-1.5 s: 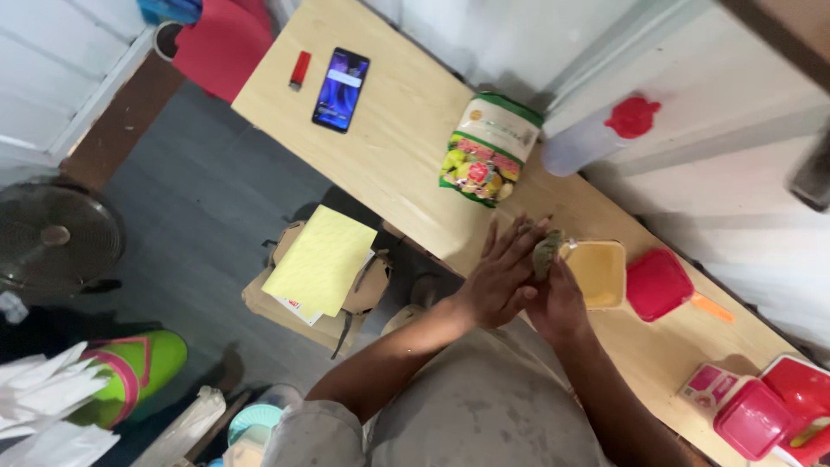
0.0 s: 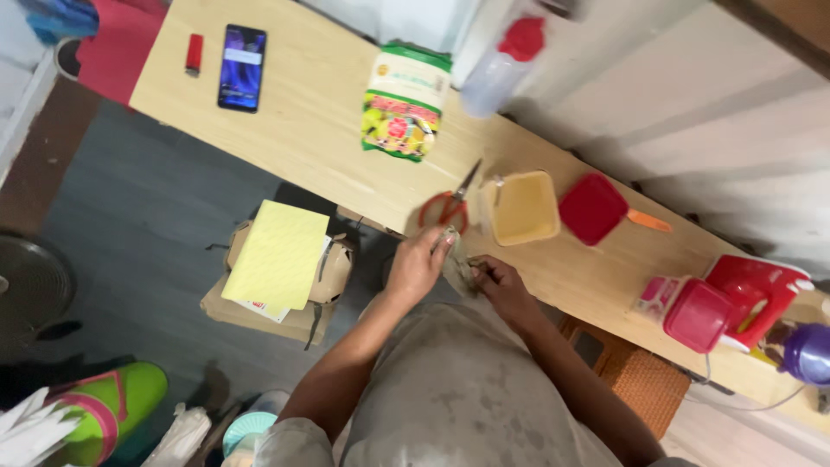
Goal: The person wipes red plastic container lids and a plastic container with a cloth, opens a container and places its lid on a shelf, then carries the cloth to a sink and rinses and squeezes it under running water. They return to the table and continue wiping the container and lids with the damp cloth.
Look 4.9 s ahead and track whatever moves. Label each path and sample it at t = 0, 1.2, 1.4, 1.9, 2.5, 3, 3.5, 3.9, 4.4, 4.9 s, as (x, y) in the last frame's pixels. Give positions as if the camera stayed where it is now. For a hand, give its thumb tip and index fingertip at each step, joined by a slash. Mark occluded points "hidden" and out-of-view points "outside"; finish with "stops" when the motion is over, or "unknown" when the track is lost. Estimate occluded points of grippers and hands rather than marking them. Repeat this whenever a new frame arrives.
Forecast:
grey-green cloth: (458, 265) (593, 363) (588, 352) (566, 347) (556, 317) (579, 308) (537, 311) (752, 316) (770, 327) (809, 338)
red square plastic lid: (593, 209) (593, 209) (593, 209) (593, 209) (593, 209) (593, 209) (593, 211) (743, 316) outside (769, 284)
metal spoon: (497, 191) (491, 192) (523, 184) (527, 182) (549, 182) stops
left hand: (451, 237)/(447, 229) (489, 178)/(487, 173) (525, 173)/(526, 171) (536, 175)/(534, 175) (560, 337)/(594, 304) (582, 303)/(590, 291) (545, 304)/(541, 289) (745, 332)/(761, 315) (755, 337)/(779, 311) (813, 365)/(822, 336)
right hand: (472, 269)/(465, 268) (619, 366)/(610, 360) (613, 354)/(606, 349) (591, 351)/(580, 350) (562, 301)/(556, 296) (613, 317)/(572, 290) (596, 218)/(599, 221) (762, 339)/(720, 278) (818, 360)/(767, 258) (744, 295)/(733, 231)

